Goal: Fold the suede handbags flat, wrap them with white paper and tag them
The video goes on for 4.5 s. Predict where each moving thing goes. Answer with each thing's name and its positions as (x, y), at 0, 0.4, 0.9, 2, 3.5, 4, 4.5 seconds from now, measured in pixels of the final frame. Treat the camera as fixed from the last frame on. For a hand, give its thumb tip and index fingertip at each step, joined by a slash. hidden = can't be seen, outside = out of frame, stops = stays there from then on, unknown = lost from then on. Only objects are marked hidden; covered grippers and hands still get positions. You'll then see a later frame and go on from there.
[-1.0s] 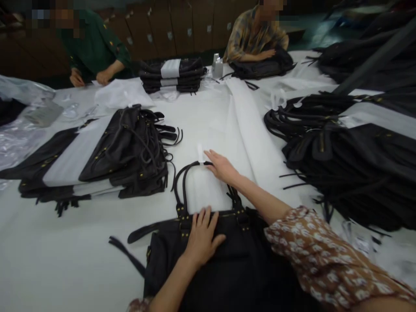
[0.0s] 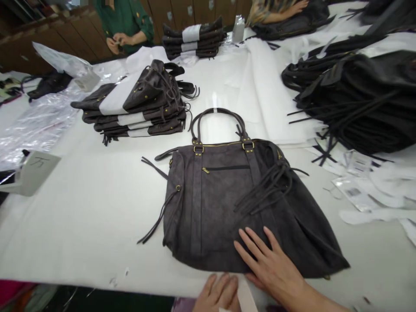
dark suede handbag: (240, 208) (236, 222) (233, 224) (231, 222) (227, 224) (225, 224) (252, 244)
right hand: (242, 265)/(234, 244) (247, 264)/(234, 251) (243, 259)/(235, 249) (240, 257)/(232, 247) (239, 258)/(231, 247) (238, 257)/(231, 246) outside/(347, 299)

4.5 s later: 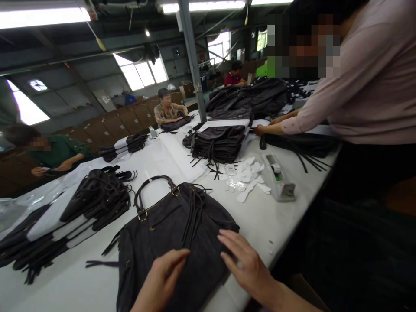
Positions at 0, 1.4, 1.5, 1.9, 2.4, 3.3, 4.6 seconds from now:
dark suede handbag: (174, 247) (189, 201) (190, 201) (188, 200) (188, 201) (186, 210) (184, 203)
left hand: (184, 263)/(191, 254) (185, 177)/(182, 178) (186, 175)/(183, 178) (187, 173)/(185, 177) (187, 174)/(187, 178) (191, 175)/(191, 176) (186, 164)/(185, 168)

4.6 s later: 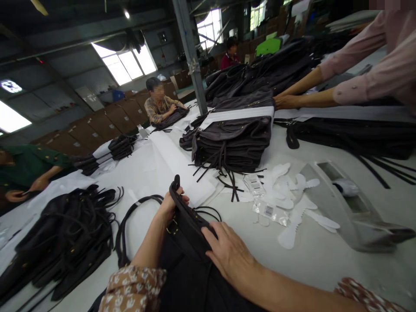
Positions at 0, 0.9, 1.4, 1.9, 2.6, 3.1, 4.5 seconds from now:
dark suede handbag: (188, 269) (194, 284) (198, 287) (197, 273) (197, 270) (192, 274) (192, 278)
left hand: (186, 186)/(185, 191) (161, 286)/(174, 276) (202, 241)/(209, 239) (192, 242)/(197, 237) (190, 235)/(195, 226) (190, 237)/(191, 235) (193, 226)/(190, 236)
right hand: (210, 257)/(202, 238) (248, 283)/(247, 292) (266, 301)/(259, 310) unknown

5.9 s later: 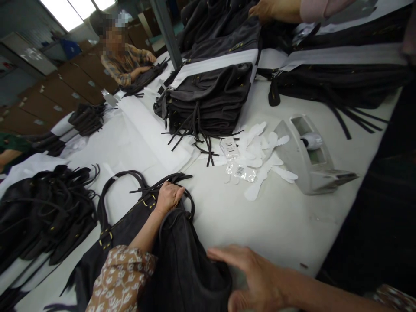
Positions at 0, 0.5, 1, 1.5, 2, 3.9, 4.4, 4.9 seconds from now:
dark suede handbag: (159, 264) (157, 262) (154, 270) (147, 272) (151, 290) outside (111, 285) (109, 280)
left hand: (182, 187)/(179, 197) (182, 188)/(179, 197) (181, 186)/(178, 197) (183, 186)/(180, 196) (184, 183)/(180, 194) outside outside/(121, 300) outside/(97, 303)
right hand: (228, 304)/(207, 255) (200, 228)/(195, 232) (195, 258)/(194, 264) outside/(208, 300) (203, 292)/(204, 287) (129, 265)/(134, 231) (56, 297)/(62, 285) (67, 281)/(81, 269)

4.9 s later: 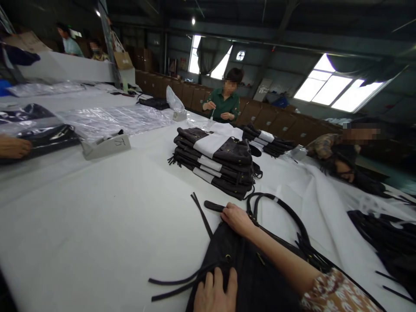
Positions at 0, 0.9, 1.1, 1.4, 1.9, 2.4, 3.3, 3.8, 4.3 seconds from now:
dark suede handbag: (260, 277) (268, 263) (272, 264) (275, 269) (274, 269) (272, 266) (267, 265) (258, 271) (256, 265)
left hand: outside/(232, 264) (231, 274)/(235, 271) outside/(249, 289) (230, 302)/(238, 269) (239, 304)/(231, 290) (255, 290)/(238, 252) (226, 303)/(232, 288) outside/(207, 307) (216, 297)/(206, 273)
right hand: (222, 213)/(225, 217) (243, 227)/(238, 237) (255, 230)/(249, 239) (251, 238)/(240, 236) (242, 234)/(238, 235) (244, 232)/(240, 232) (231, 227)/(231, 225) stops

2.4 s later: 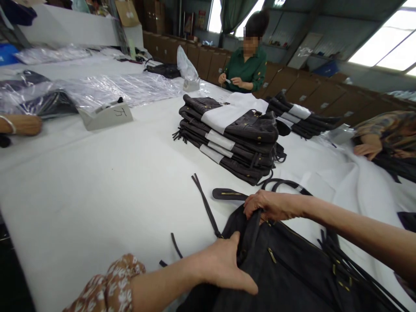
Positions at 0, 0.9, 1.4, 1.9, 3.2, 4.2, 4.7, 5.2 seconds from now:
dark suede handbag: (286, 273) (279, 269) (265, 273) (264, 266) (265, 270) (272, 268) (272, 267) (262, 265)
left hand: (259, 300)/(243, 245) (218, 307)/(228, 287) outside/(197, 297) (206, 295)/(200, 261) (190, 277)/(185, 270) (217, 297)/(217, 293) (226, 293)/(218, 261) (216, 260)/(211, 278)
right hand: (254, 224)/(248, 223) (237, 215)/(238, 212) (239, 214)/(239, 211) (239, 215)/(241, 212) (250, 216)/(249, 213) (248, 215)/(248, 212) (242, 207)/(242, 209) (235, 202)/(246, 211)

